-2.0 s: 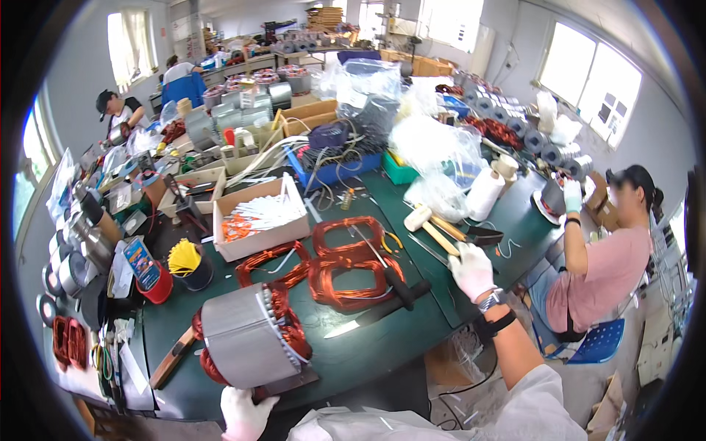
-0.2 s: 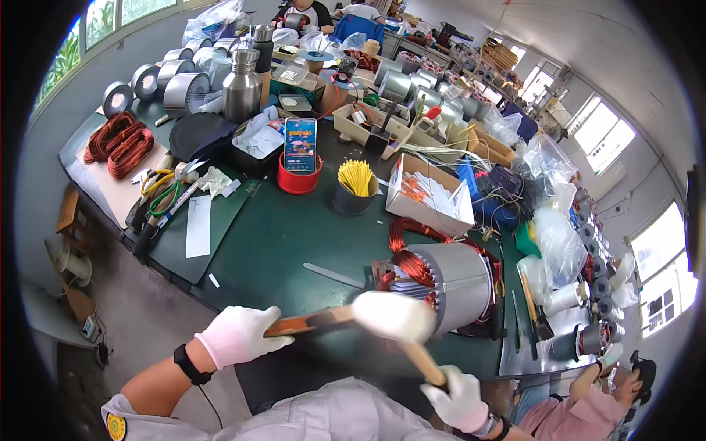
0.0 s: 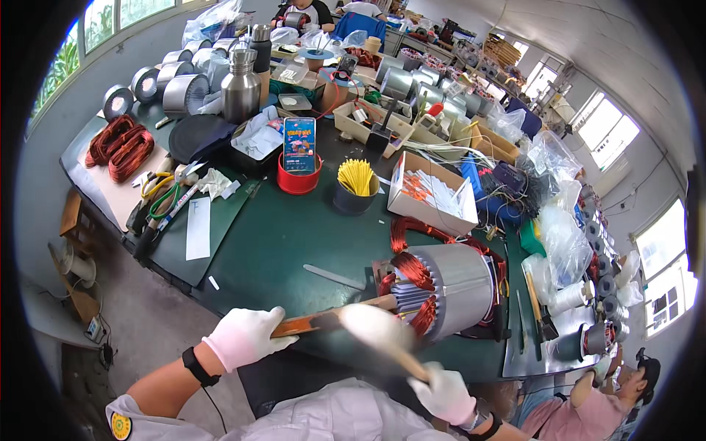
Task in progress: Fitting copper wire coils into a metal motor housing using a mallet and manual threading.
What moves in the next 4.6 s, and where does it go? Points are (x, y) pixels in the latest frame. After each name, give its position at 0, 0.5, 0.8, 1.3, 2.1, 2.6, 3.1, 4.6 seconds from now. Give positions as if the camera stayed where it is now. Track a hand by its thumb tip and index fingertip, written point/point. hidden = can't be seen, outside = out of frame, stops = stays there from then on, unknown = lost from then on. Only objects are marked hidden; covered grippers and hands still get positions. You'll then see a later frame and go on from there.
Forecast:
white-headed mallet: (395, 346) (470, 350) (523, 354) (482, 370) (491, 297) (534, 326) (448, 328) (531, 306)
flat wooden stick: (320, 321) (367, 354) (438, 340) (453, 326) (443, 339) (443, 359) (439, 354) (269, 227)
metal motor stator with copper windings: (445, 291) (445, 291) (427, 280) (409, 272) (409, 272) (409, 272) (409, 272) (377, 266)
black-handled thin metal pick: (515, 302) (515, 302) (515, 302) (515, 302) (515, 302) (515, 302) (515, 302) (488, 308)
flat brown stator cradle: (379, 276) (379, 276) (379, 276) (379, 276) (379, 276) (379, 276) (379, 276) (380, 328)
left hand: (294, 342)/(270, 327) (419, 395)/(433, 361) (388, 350)/(403, 336) (461, 376)/(469, 364) (461, 375)/(461, 371) (459, 395)/(460, 392) (455, 391)/(451, 390) (353, 339)/(363, 314)
right hand: (417, 382)/(423, 378) (433, 392)/(430, 370) (473, 393)/(472, 378) (473, 389)/(481, 374) (522, 348)/(530, 337) (519, 363)/(528, 351) (482, 364)/(491, 358) (493, 349)/(500, 329)

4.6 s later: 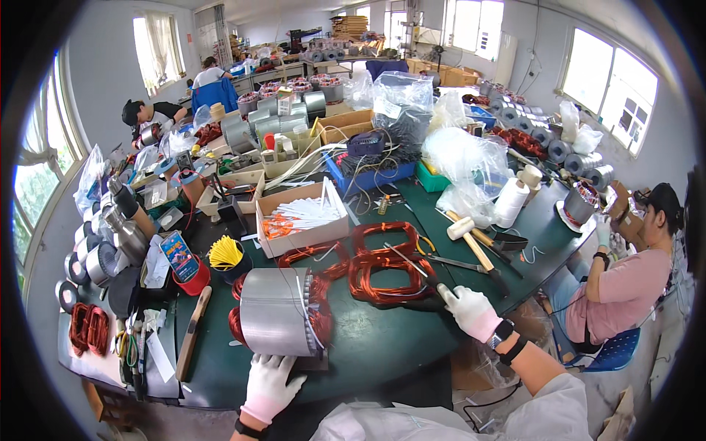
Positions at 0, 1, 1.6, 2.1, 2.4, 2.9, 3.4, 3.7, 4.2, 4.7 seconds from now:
metal motor stator with copper windings: (280, 312) (290, 344) (275, 343) (282, 338) (281, 336) (308, 338) stops
copper wire coil: (389, 277) (389, 277) (390, 283) (385, 287) (387, 284) (397, 276) (419, 269) (439, 273) (406, 288) (394, 290)
black-handled thin metal pick: (422, 273) (458, 245) stops
flat brown stator cradle: (309, 361) hidden (324, 386) (336, 377) (333, 376) (331, 382) stops
left hand: (303, 378)/(295, 355) (288, 402)/(286, 394) (309, 400)/(308, 383) (324, 405)/(330, 391) (318, 403)/(324, 391) (325, 421)/(338, 410) (389, 260)/(373, 233) (439, 281)/(414, 285) (366, 255)/(355, 269) (340, 255)/(341, 279)
right hand: (453, 307)/(443, 287) (427, 259)/(427, 248) (400, 270)/(399, 267) (380, 269)/(382, 263) (385, 266)/(384, 261) (399, 270)/(391, 256) (437, 257)/(423, 244) (445, 260)/(435, 241) (421, 267)/(399, 282) (430, 283)/(432, 258)

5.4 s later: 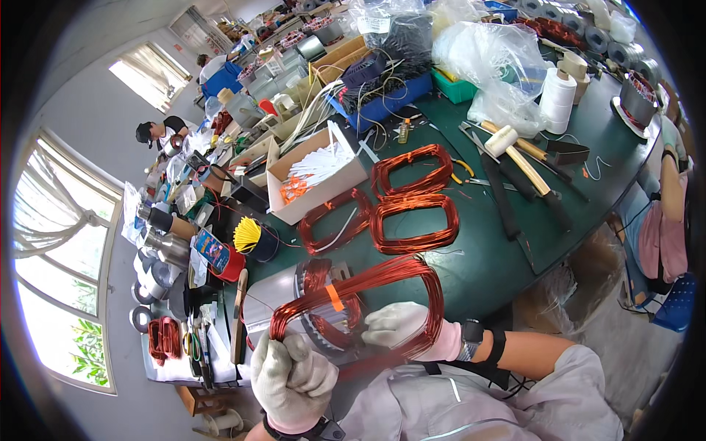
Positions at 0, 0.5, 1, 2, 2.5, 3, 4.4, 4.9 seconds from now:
copper wire coil: (359, 316) (362, 319) (353, 311) (410, 325) (407, 281) (391, 257) (398, 279) (397, 266)
left hand: (265, 345)/(300, 356) (270, 348)/(305, 354) (291, 332)/(314, 324) (371, 339)/(350, 301) (343, 274)/(336, 263) (328, 261)/(323, 251) (376, 244)/(368, 261) (354, 251)/(342, 259)
right hand: (384, 342)/(372, 340) (367, 303)/(358, 291) (420, 354)/(406, 336) (406, 296)/(388, 279) (406, 246)/(395, 221) (334, 307)/(326, 302) (355, 333)/(351, 321) (365, 315)/(371, 235)

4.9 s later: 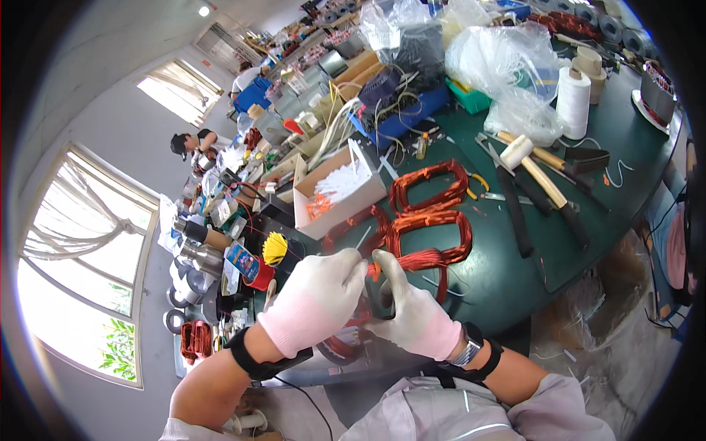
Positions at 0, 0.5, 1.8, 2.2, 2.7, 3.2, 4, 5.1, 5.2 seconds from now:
metal motor stator with copper windings: (334, 344) (334, 344) (314, 328) (314, 330) (316, 344) (316, 329) (315, 336) hidden hidden
copper wire coil: (403, 281) (401, 301) (398, 322) (399, 325) (405, 336) (399, 331) (396, 336) (348, 343) (350, 348)
left hand: (359, 267)/(350, 273) (228, 326)/(230, 321) (273, 326)/(302, 316) (270, 326)/(298, 316) (270, 330)/(290, 322) (285, 321)/(306, 314) (285, 322)/(304, 316) unknown
right hand: (373, 325)/(381, 251) (384, 338)/(394, 283) (370, 337)/(383, 297) (370, 342)/(383, 297) (373, 340)/(383, 308) (371, 344)/(381, 314) (361, 315)/(349, 323) (374, 346)/(370, 350) (373, 358)/(369, 357)

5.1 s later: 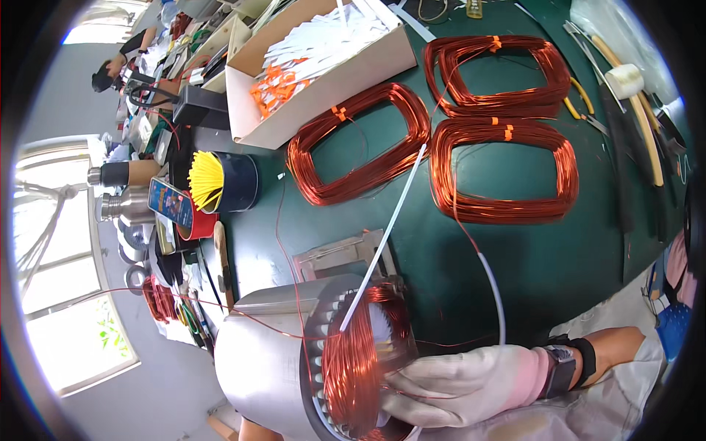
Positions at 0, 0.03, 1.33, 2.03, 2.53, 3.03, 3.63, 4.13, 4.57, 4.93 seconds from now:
metal motor stator with copper windings: hidden hidden hidden hidden (309, 335) (308, 305) (325, 309) (342, 319) (351, 310) (351, 303)
copper wire coil: (381, 380) (380, 380) (376, 332) (376, 336) (375, 322) (382, 289) (403, 304) (418, 305) hidden hidden
right hand: (426, 385)/(421, 392) (425, 398)/(417, 395) (414, 340)/(433, 325) (416, 348)/(408, 336) (409, 335)/(396, 264) (411, 324)/(400, 274) (388, 311)/(383, 301) (418, 301)/(407, 285) (428, 318)/(403, 280) (430, 313)/(410, 284)

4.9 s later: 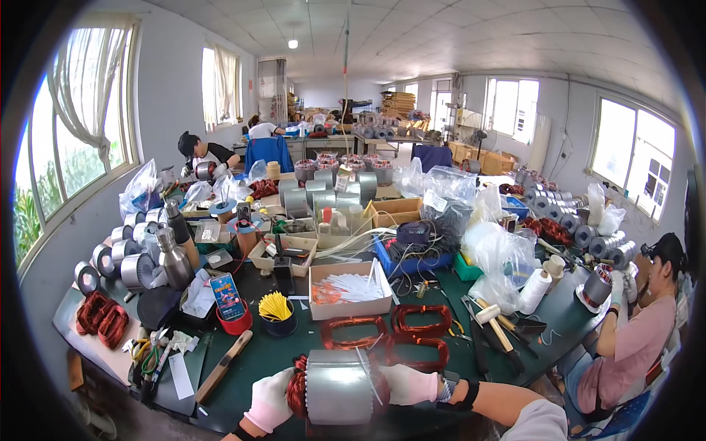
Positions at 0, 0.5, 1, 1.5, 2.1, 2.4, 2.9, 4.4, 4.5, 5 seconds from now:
left hand: (305, 393)/(297, 372) (311, 386)/(305, 380) (311, 381)/(305, 382) (314, 382)/(306, 382) (313, 381)/(306, 382) (315, 385)/(306, 384) (318, 397)/(307, 388) (318, 391)/(310, 381) stops
right hand: (377, 396)/(369, 384) (378, 389)/(372, 382) (374, 390)/(369, 383) (375, 393)/(373, 383) (373, 396)/(370, 382) (379, 388)/(374, 384) (370, 395)/(369, 377) (380, 382)/(374, 370) (386, 381)/(380, 369) (386, 376)/(378, 372)

